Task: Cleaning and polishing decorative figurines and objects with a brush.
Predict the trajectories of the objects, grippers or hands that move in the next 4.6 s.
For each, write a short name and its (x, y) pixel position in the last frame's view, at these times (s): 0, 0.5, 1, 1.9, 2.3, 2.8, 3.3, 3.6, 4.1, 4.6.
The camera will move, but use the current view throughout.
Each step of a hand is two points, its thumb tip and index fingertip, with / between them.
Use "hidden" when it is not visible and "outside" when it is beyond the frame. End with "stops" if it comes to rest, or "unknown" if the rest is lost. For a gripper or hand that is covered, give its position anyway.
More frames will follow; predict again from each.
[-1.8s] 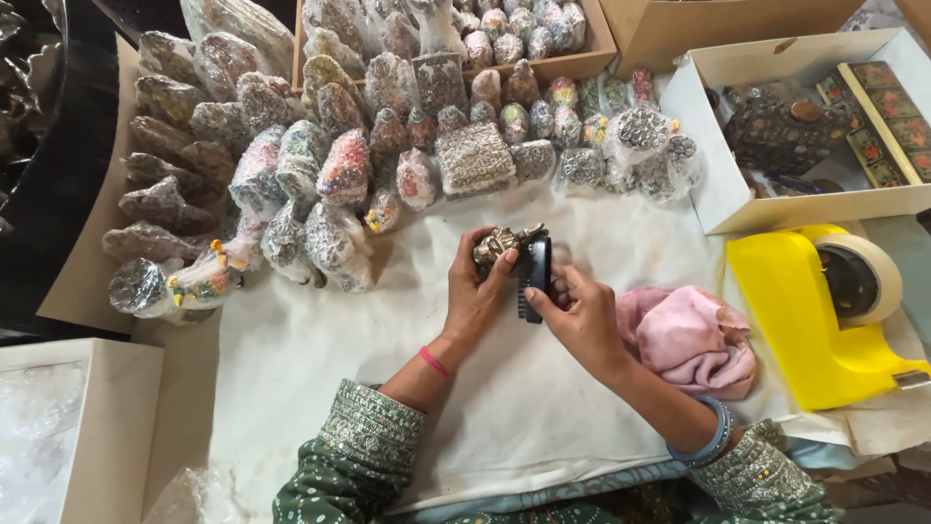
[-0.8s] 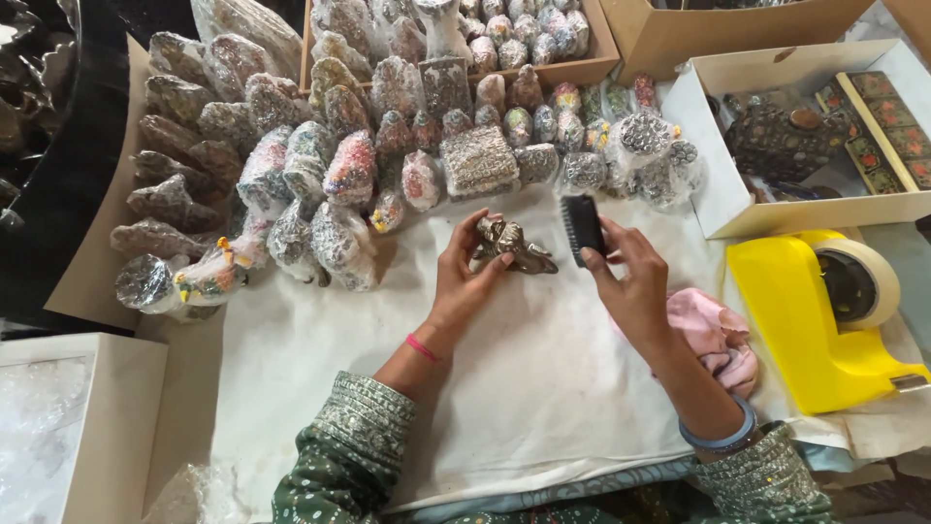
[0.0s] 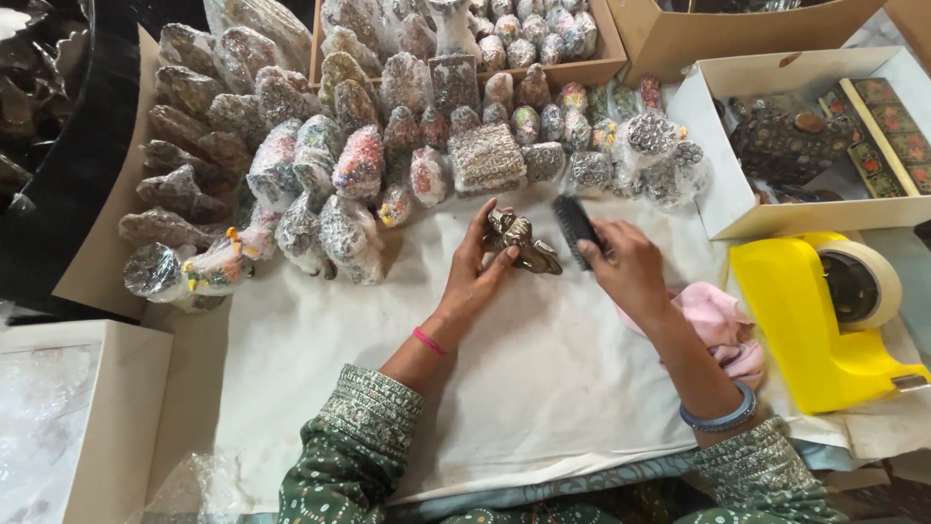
black cleaning brush: (577, 231) (560, 250) (543, 235) (557, 232) (540, 233) (530, 243) (526, 237) (516, 246) (528, 235) (570, 237)
right hand: (581, 247)/(584, 222) (567, 264)/(565, 235) (556, 257)/(556, 220) (574, 252)/(565, 218) (562, 253)/(550, 218) (558, 253)/(533, 228) (557, 242)/(536, 220) (549, 248)/(524, 227) (556, 242)/(536, 218) (585, 256)/(579, 222)

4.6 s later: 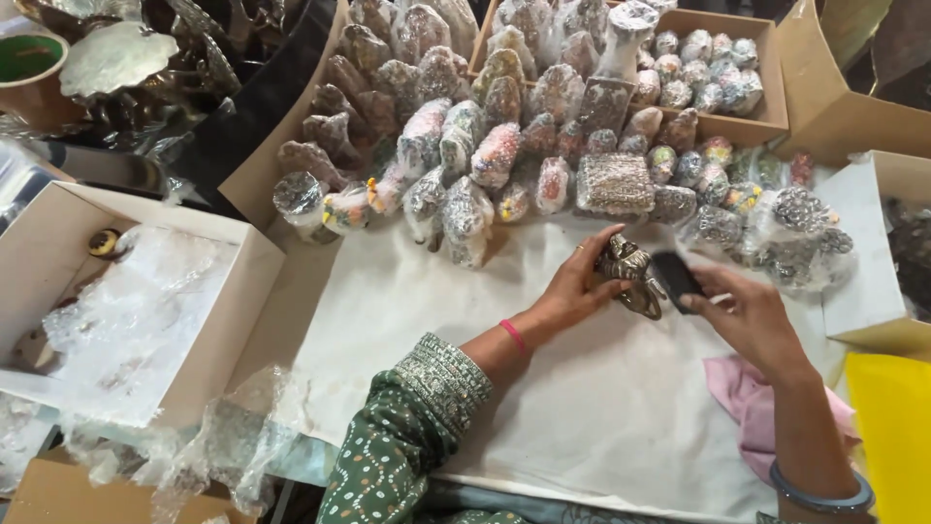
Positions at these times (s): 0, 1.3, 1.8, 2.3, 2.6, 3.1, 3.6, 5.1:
small metal figurine: (628, 272) (632, 275) (625, 265) (632, 280) (629, 274) (628, 272) (632, 273) (622, 241)
black cleaning brush: (675, 279) (675, 269) (637, 285) (627, 266) (632, 258) (658, 240) (667, 294) (687, 298)
left hand: (628, 286)/(622, 222) (628, 298)/(624, 222) (620, 291)/(622, 221) (622, 295)/(622, 221) (634, 293)/(623, 228) (634, 291)/(625, 232) (633, 291)/(624, 231) (606, 245)/(587, 221)
right hand: (687, 303)/(690, 268) (698, 277)/(685, 255) (663, 301)/(633, 277) (659, 278)/(632, 255) (664, 265)/(642, 239) (672, 255)/(657, 223) (672, 306)/(669, 281) (680, 313)/(704, 291)

